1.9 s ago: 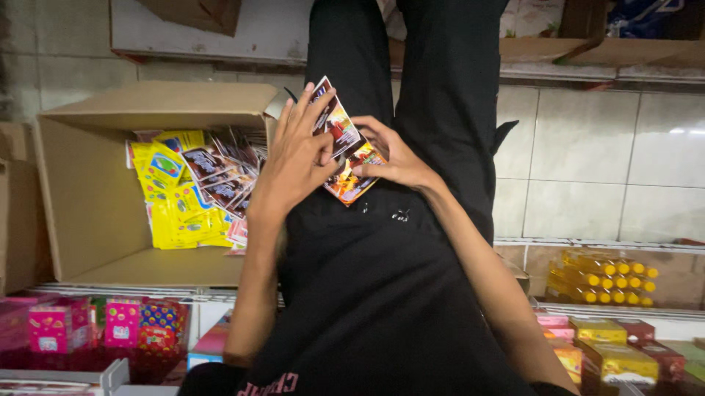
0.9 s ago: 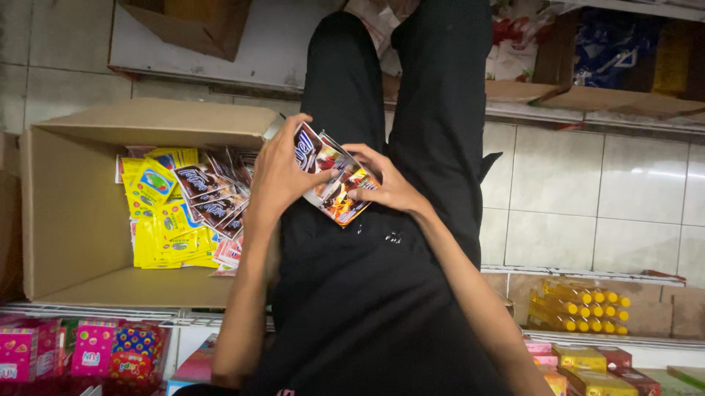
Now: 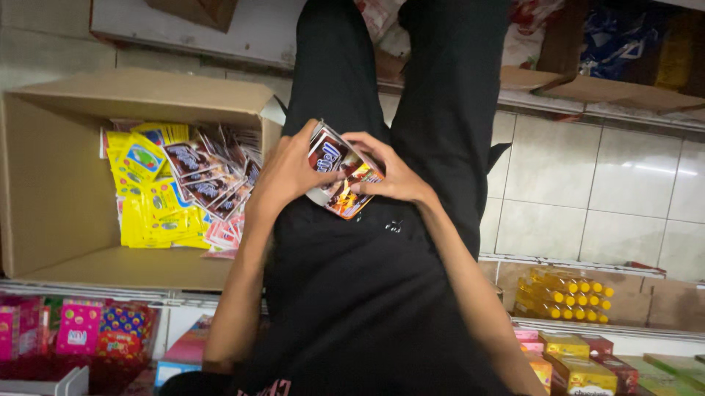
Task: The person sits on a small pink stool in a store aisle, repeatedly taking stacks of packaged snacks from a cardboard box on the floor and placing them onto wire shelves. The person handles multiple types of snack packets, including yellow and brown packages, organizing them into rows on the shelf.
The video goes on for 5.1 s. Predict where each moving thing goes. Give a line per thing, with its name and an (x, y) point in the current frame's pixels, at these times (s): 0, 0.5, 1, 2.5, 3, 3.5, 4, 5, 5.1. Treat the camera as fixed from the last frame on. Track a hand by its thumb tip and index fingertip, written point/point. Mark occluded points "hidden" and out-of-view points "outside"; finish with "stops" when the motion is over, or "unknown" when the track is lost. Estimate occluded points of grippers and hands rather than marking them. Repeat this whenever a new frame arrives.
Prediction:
brown Nutrijell display box: (345, 183) (349, 181) (341, 173) (307, 150) (306, 144) (311, 144) (322, 154) (396, 102) (398, 92)
brown Nutrijell sachet: (329, 156) (335, 156) (323, 155) (303, 120) (300, 114) (307, 114) (320, 128) (406, 76) (411, 65)
brown Nutrijell sachet: hidden hidden hidden (230, 154) (224, 153) (184, 120) (161, 119) (271, 91) (277, 87)
left hand: (343, 176)/(317, 120) (349, 173)/(323, 129) (327, 149)/(323, 128) (225, 158)/(204, 141) (222, 168)/(216, 138) (178, 131)/(169, 126) (161, 131)/(125, 95) (272, 87)/(264, 92) (276, 76)/(267, 76)
right hand: (353, 190)/(340, 142) (354, 187)/(343, 139) (355, 184)/(345, 135) (332, 152)/(316, 139) (330, 144)/(315, 135) (336, 141)/(320, 135) (347, 155)/(327, 147) (419, 120)/(399, 101) (425, 114)/(399, 93)

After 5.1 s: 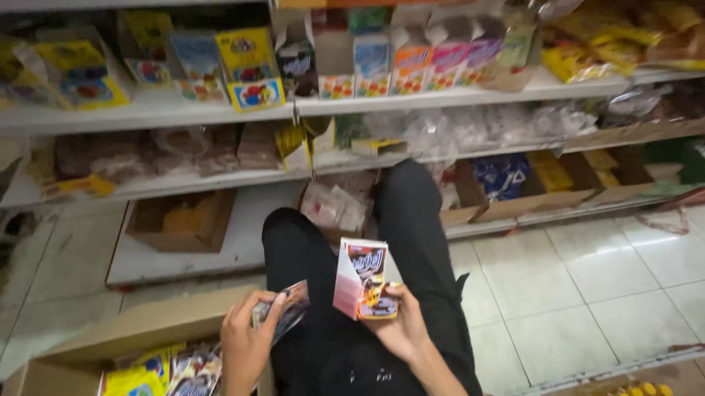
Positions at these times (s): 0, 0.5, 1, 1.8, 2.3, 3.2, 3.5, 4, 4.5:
brown Nutrijell display box: (366, 282) (388, 281) (358, 299) (366, 325) (359, 271) (341, 245) (345, 243) (329, 282) (328, 345)
brown Nutrijell sachet: (367, 263) (359, 271) (351, 280) hidden hidden hidden hidden hidden hidden
brown Nutrijell sachet: (282, 309) (286, 290) (303, 282) (351, 274) (345, 209) (333, 228) (336, 222) (320, 274) (325, 339)
left hand: (280, 302)/(274, 305) (263, 285)/(249, 276) (293, 284)/(287, 270) (357, 285)/(352, 257) (353, 240)/(343, 207) (348, 240)/(333, 204) (345, 238)/(329, 192) (271, 312)/(253, 293) outside
right hand: (389, 289)/(367, 282) (420, 274)/(378, 269) (380, 292)/(362, 292) (382, 306)/(372, 288) (373, 258)/(372, 236) (348, 244)/(344, 224) (342, 243)/(344, 227) (353, 273)/(338, 260) (342, 339)/(322, 316)

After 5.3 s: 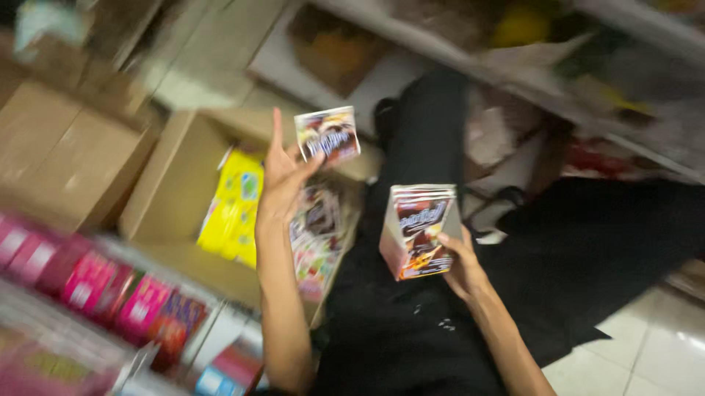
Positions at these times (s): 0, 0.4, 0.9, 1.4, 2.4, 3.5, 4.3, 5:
brown Nutrijell display box: (420, 235) (592, 107) (590, 135) (597, 144) (548, 137) (544, 143) (542, 147) (532, 156)
brown Nutrijell sachet: (423, 220) (605, 81) (597, 113) (609, 129) (552, 121) hidden hidden hidden
brown Nutrijell sachet: (327, 136) (495, 101) (502, 107) (551, 127) (492, 63) (588, 82) (578, 106) (544, 129)
left hand: (323, 160)/(278, 114) (486, 121)/(498, 65) (535, 93)/(528, 94) (541, 128)/(530, 126) (477, 69)/(476, 71) (576, 104)/(575, 91) (560, 109)/(554, 83) (545, 151)/(559, 94)
right hand: (444, 237)/(440, 217) (629, 110)/(622, 106) (621, 137)/(610, 134) (627, 150)/(603, 149) (570, 136)/(566, 129) (564, 135)/(571, 124) (568, 140)/(573, 125) (546, 145)/(546, 136)

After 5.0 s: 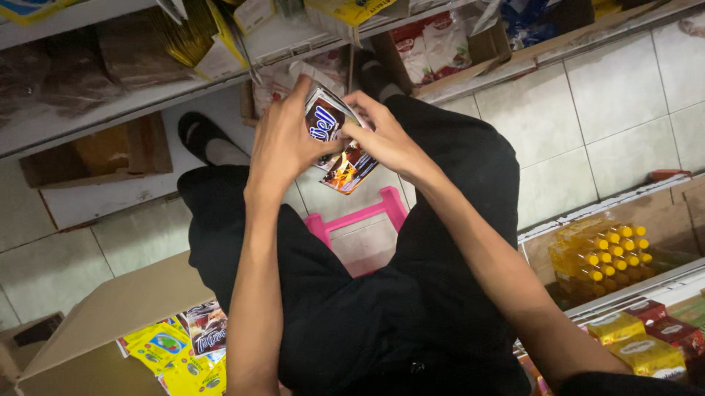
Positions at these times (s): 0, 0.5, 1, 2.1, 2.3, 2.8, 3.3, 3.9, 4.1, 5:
brown Nutrijell display box: (342, 152) (345, 146) (334, 119) (320, 117) (329, 90) (328, 87) (323, 79) (351, 101) (343, 98) (325, 106)
brown Nutrijell sachet: (326, 123) (337, 121) (301, 97) (304, 102) hidden hidden hidden (316, 96) (304, 92) (298, 95)
left hand: (346, 144)/(306, 76) (340, 137)/(328, 81) (335, 119)/(282, 63) (333, 110)/(292, 44) (325, 93)/(310, 58) (316, 109)/(337, 96) (313, 100)/(330, 88) (348, 95)/(304, 52) (329, 97)/(290, 51) (327, 106)/(275, 39)
right hand: (344, 130)/(339, 114) (351, 117)/(349, 106) (332, 166)/(343, 78) (332, 146)/(325, 76) (313, 139)/(359, 67) (336, 142)/(360, 84) (324, 133)/(332, 71) (340, 106)/(384, 46) (325, 125)/(367, 53) (335, 133)/(337, 66)

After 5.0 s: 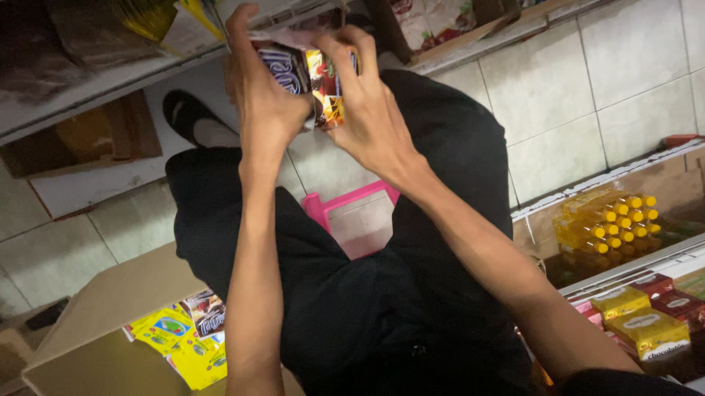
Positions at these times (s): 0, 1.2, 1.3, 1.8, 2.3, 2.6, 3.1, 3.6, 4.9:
brown Nutrijell display box: (312, 81) (309, 85) (306, 85) (309, 79) (313, 84) (313, 83) (313, 83) (293, 87) (308, 244)
brown Nutrijell sachet: (282, 70) (280, 74) (278, 73) (281, 63) (285, 68) (286, 68) (288, 68) (263, 83) (295, 253)
left hand: (315, 82)/(251, 7) (318, 101)/(285, 53) (317, 99)/(285, 53) (318, 77)/(293, 49) (317, 88)/(281, 47) (321, 90)/(283, 48) (319, 92)/(280, 47) (287, 92)/(232, 36) (268, 309)/(236, 339)
right hand: (324, 112)/(319, 36) (316, 122)/(322, 34) (320, 118)/(319, 36) (319, 108)/(323, 33) (321, 115)/(325, 34) (316, 117)/(325, 34) (314, 119)/(327, 37) (297, 123)/(305, 43) (336, 254)/(284, 217)

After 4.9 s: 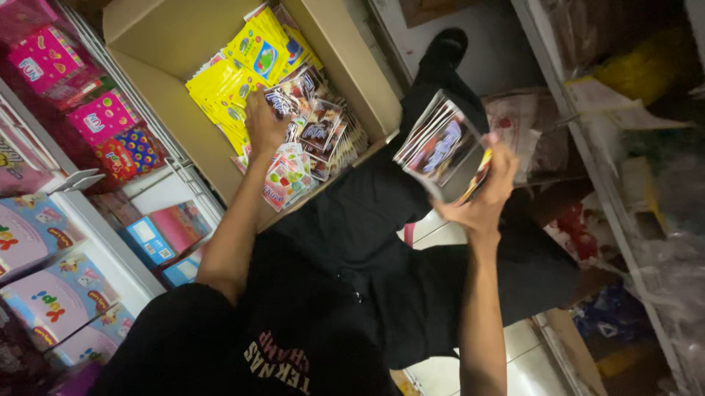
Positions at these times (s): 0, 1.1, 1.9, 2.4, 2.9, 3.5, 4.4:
brown Nutrijell display box: (452, 156) (430, 147) (600, 210) (605, 217) (618, 211) (605, 223) (602, 184)
brown Nutrijell sachet: (441, 145) (418, 135) (604, 194) (616, 204) (627, 196) (609, 207) (609, 169)
brown Nutrijell sachet: (282, 103) (322, 104) (517, 155) (542, 189) (525, 178) (519, 130) (569, 103)
left hand: (292, 118)/(259, 87) (307, 92)/(310, 90) (533, 134)/(526, 140) (576, 173)/(553, 177) (555, 161)/(536, 169) (521, 127)/(521, 126) (565, 100)/(558, 95)
right hand: (431, 181)/(494, 135) (414, 171)/(465, 138) (563, 208)/(631, 233) (570, 214)/(632, 249) (579, 206)/(643, 241) (567, 217)/(627, 251) (560, 177)/(627, 209)

